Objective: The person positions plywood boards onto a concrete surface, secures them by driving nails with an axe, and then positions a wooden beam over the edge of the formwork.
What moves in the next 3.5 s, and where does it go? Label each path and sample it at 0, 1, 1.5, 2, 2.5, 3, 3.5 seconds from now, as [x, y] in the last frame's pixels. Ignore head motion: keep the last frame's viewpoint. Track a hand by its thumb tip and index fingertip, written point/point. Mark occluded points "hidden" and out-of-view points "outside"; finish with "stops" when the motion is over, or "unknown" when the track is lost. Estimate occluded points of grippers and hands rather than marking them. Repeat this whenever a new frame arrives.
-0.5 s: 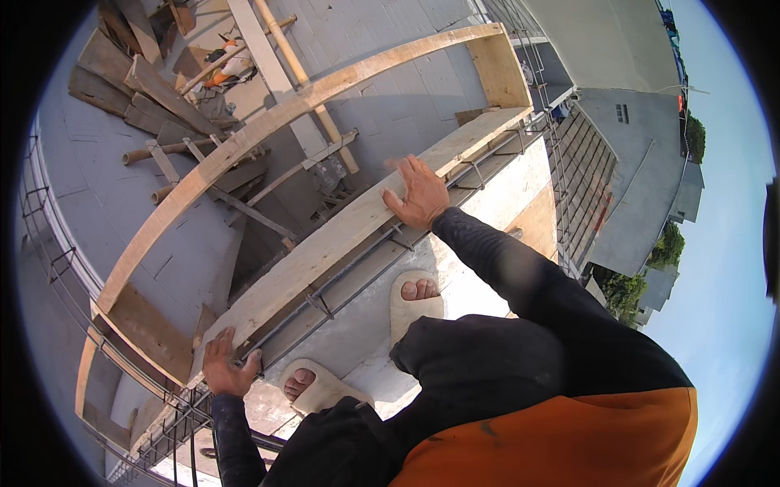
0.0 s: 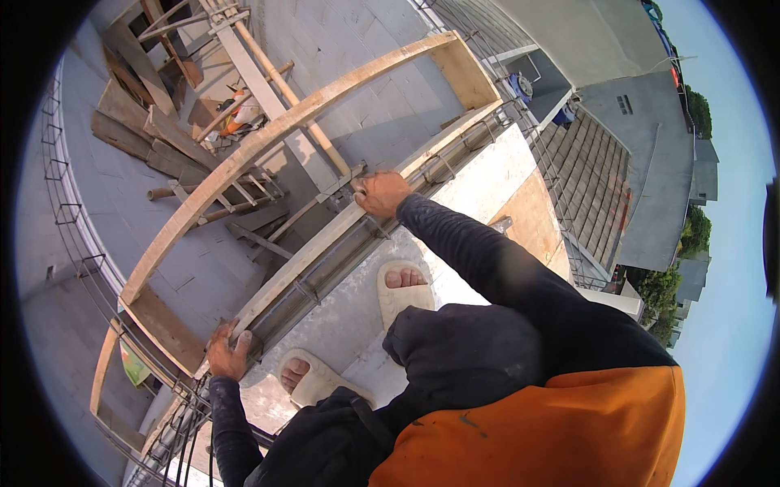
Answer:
long wooden formwork frame: [331, 234] [301, 256] [286, 278] [291, 270] [286, 280] [295, 265] [318, 247]
left hand: [244, 336]/[231, 323] [239, 324]/[233, 320] [265, 331]/[239, 318] [266, 327]/[243, 312] [265, 330]/[243, 316] [264, 331]/[241, 315] [258, 336]/[237, 318]
right hand: [353, 195]/[358, 184] [331, 228]/[329, 207] [329, 223]/[334, 204] [350, 221]/[352, 198] [329, 219]/[331, 192] [332, 223]/[342, 206] [329, 224]/[340, 212]

